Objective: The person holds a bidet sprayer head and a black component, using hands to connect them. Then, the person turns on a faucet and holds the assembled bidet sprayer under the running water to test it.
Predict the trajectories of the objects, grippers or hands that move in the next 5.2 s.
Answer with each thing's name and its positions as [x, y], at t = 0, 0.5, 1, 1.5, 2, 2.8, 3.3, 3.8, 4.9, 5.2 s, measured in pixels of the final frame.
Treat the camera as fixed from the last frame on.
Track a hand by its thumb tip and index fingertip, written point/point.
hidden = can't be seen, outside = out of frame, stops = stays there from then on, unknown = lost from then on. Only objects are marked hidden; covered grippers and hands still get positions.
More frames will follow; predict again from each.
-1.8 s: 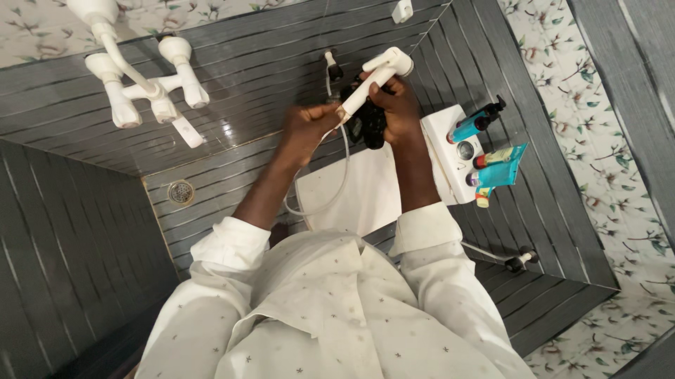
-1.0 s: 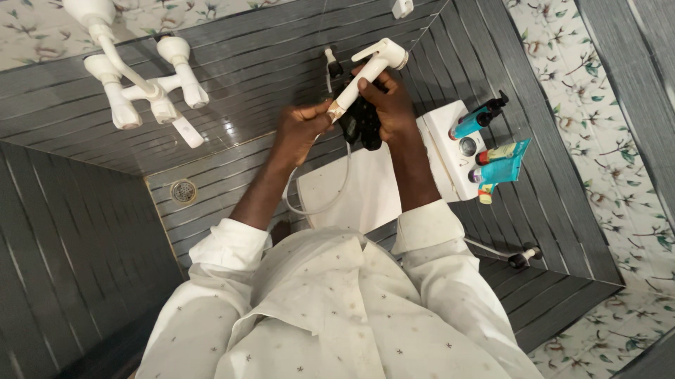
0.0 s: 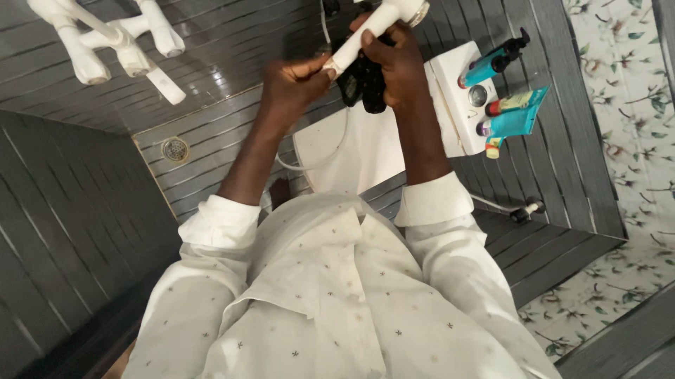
white bidet sprayer with hose: [371, 29] [386, 47] [383, 37] [377, 25] [365, 16] [333, 13] [325, 17] [323, 4] [322, 7] [332, 10]
dark dotted cloth: [364, 82] [370, 96] [373, 93] [371, 82] [364, 72] [353, 59] [348, 36] [328, 40] [346, 37] [350, 32]
left hand: [330, 73]/[330, 54] [338, 96]/[343, 77] [344, 89]/[347, 82] [346, 85]/[350, 70] [337, 68]/[345, 60] [326, 50]/[337, 54] [335, 46]/[344, 51] [343, 65]/[346, 50] [329, 44]/[351, 48] [338, 43]/[349, 57]
right hand: [363, 36]/[359, 25] [386, 48]/[375, 42] [384, 42]/[370, 36] [373, 30]/[364, 27] [364, 28]/[353, 17] [372, 59]/[382, 30] [341, 82]/[351, 59] [352, 73]/[348, 47] [348, 74]/[340, 57] [352, 73]/[340, 61]

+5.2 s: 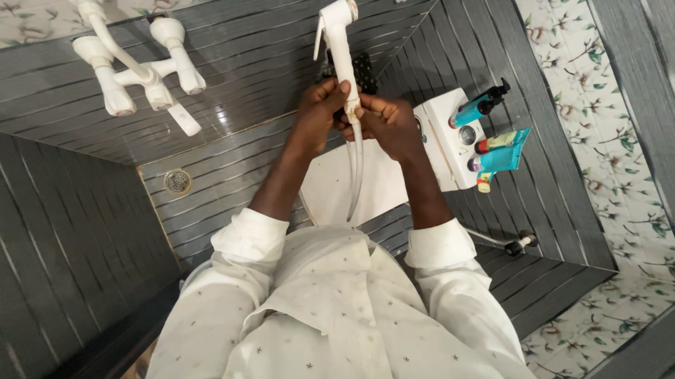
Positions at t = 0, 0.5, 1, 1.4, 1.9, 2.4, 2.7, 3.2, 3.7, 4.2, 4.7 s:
dark dotted cloth: [356, 74] [351, 75] [333, 75] [329, 74] [355, 74] [353, 76] [356, 77] [352, 78] [352, 75] [354, 79] [352, 82]

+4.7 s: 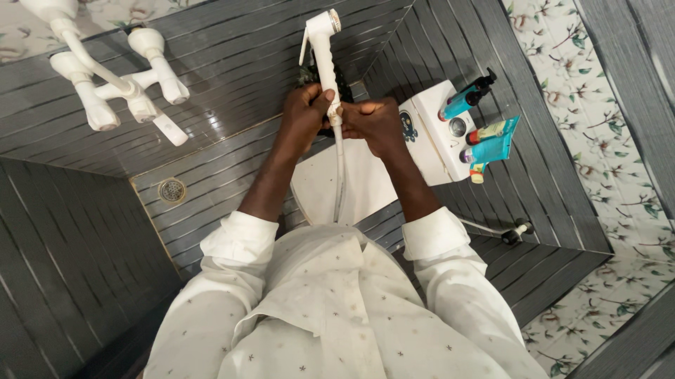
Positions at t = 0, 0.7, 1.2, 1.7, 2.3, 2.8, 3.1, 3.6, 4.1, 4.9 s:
white bidet sprayer with hose: [325, 61] [324, 61] [327, 61] [327, 62] [329, 63] [323, 62] [321, 61] [331, 58] [424, 69] [474, 167]
dark dotted cloth: [335, 82] [339, 77] [344, 79] [344, 81] [346, 84] [342, 85] [341, 85] [312, 81] [309, 97] [300, 140]
left hand: [332, 89]/[338, 98] [327, 88]/[338, 93] [323, 88]/[338, 95] [326, 90]/[339, 95] [322, 88]/[337, 96] [314, 86]/[333, 92] [313, 84]/[333, 90] [328, 91]/[334, 91] [316, 102]/[317, 92] [303, 142]/[304, 141]
right hand: [341, 109]/[339, 110] [345, 109]/[340, 107] [344, 110]/[339, 109] [342, 109]/[338, 112] [339, 101]/[337, 115] [334, 111]/[331, 114] [332, 109]/[331, 115] [347, 101]/[336, 98] [404, 93]/[400, 92] [472, 187]/[462, 182]

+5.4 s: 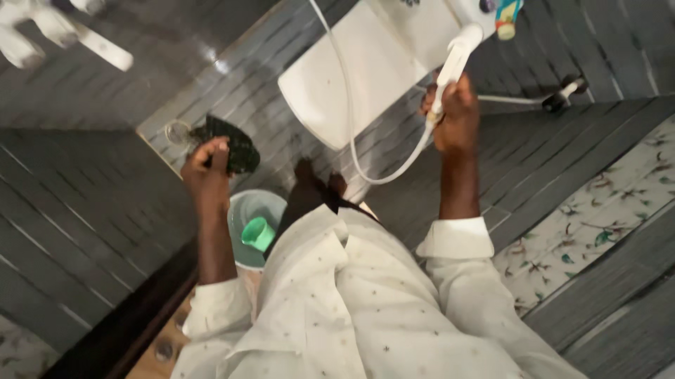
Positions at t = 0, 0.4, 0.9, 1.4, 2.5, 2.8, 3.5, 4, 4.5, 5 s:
white bidet sprayer with hose: [452, 71] [468, 98] [430, 121] [410, 117] [400, 124] [390, 140] [438, 133] [396, 115] [286, 151] [247, 162]
dark dotted cloth: [229, 144] [193, 158] [197, 155] [193, 154] [186, 159] [191, 154] [191, 151] [210, 126] [220, 103] [220, 99]
left hand: [222, 146]/[224, 142] [186, 157]/[191, 157] [192, 156]/[195, 153] [185, 155]/[191, 154] [184, 159]/[187, 158] [185, 156]/[188, 154] [185, 157]/[187, 152] [189, 141]/[208, 134] [220, 111]/[227, 97] [207, 106]/[207, 95]
right hand: [455, 85]/[440, 77] [495, 115]/[453, 101] [444, 115]/[423, 130] [424, 110]/[404, 124] [410, 116]/[394, 134] [399, 133]/[386, 151] [452, 127]/[430, 136] [407, 108]/[390, 116] [295, 153]/[287, 166] [258, 178]/[264, 187]

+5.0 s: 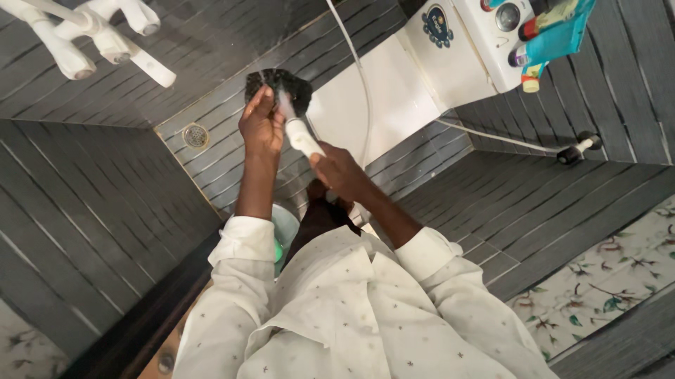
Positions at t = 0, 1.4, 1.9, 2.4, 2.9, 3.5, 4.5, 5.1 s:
white bidet sprayer with hose: [304, 142] [284, 123] [288, 127] [252, 111] [229, 95] [210, 98] [206, 69] [215, 54]
dark dotted cloth: [280, 91] [286, 104] [290, 104] [256, 82] [251, 80] [224, 79] [218, 54] [247, 67]
left hand: [267, 95]/[268, 86] [258, 113]/[287, 113] [273, 124]/[294, 117] [215, 103]/[252, 92] [205, 106]/[222, 78] [184, 113]/[211, 86] [188, 88]/[218, 63] [222, 66]/[237, 52]
right hand: [312, 158]/[314, 168] [314, 32]/[307, 47] [283, 43]/[273, 30] [283, 81]/[273, 59] [283, 119]/[275, 109] [275, 122]/[258, 105] [256, 91]/[257, 96] [277, 49]/[275, 58]

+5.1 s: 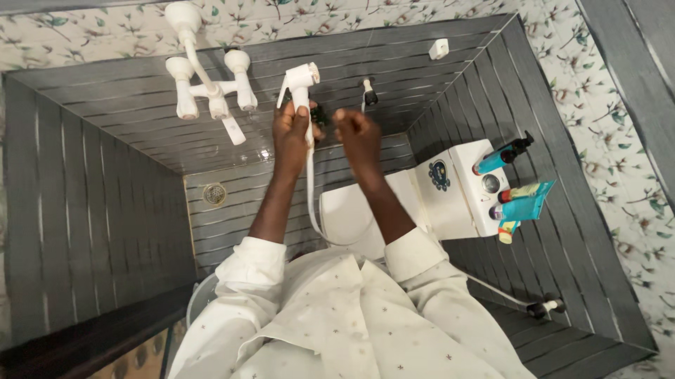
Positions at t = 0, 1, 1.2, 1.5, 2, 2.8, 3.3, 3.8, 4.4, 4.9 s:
white bidet sprayer with hose: [302, 100] [320, 109] [315, 101] [305, 95] [308, 80] [311, 71] [312, 79] [313, 83] [316, 87] [317, 89]
dark dotted cloth: [317, 116] [333, 135] [328, 127] [323, 109] [314, 77] [324, 99] [325, 127] [324, 128] [327, 135] [326, 142]
left hand: [304, 107]/[315, 106] [313, 89]/[330, 101] [306, 87]/[323, 97] [290, 76]/[315, 77] [291, 65]/[315, 68] [312, 71]/[324, 65] [317, 89]/[325, 88] [320, 91]/[323, 96] [326, 96]/[326, 99] [327, 100]/[327, 103]
right hand: [339, 116]/[333, 123] [344, 56]/[337, 62] [342, 60]/[336, 64] [321, 63]/[315, 71] [325, 87]/[320, 89] [331, 112]/[328, 102] [334, 126]/[326, 112] [336, 126]/[329, 113] [340, 126]/[332, 117] [338, 128]/[331, 121]

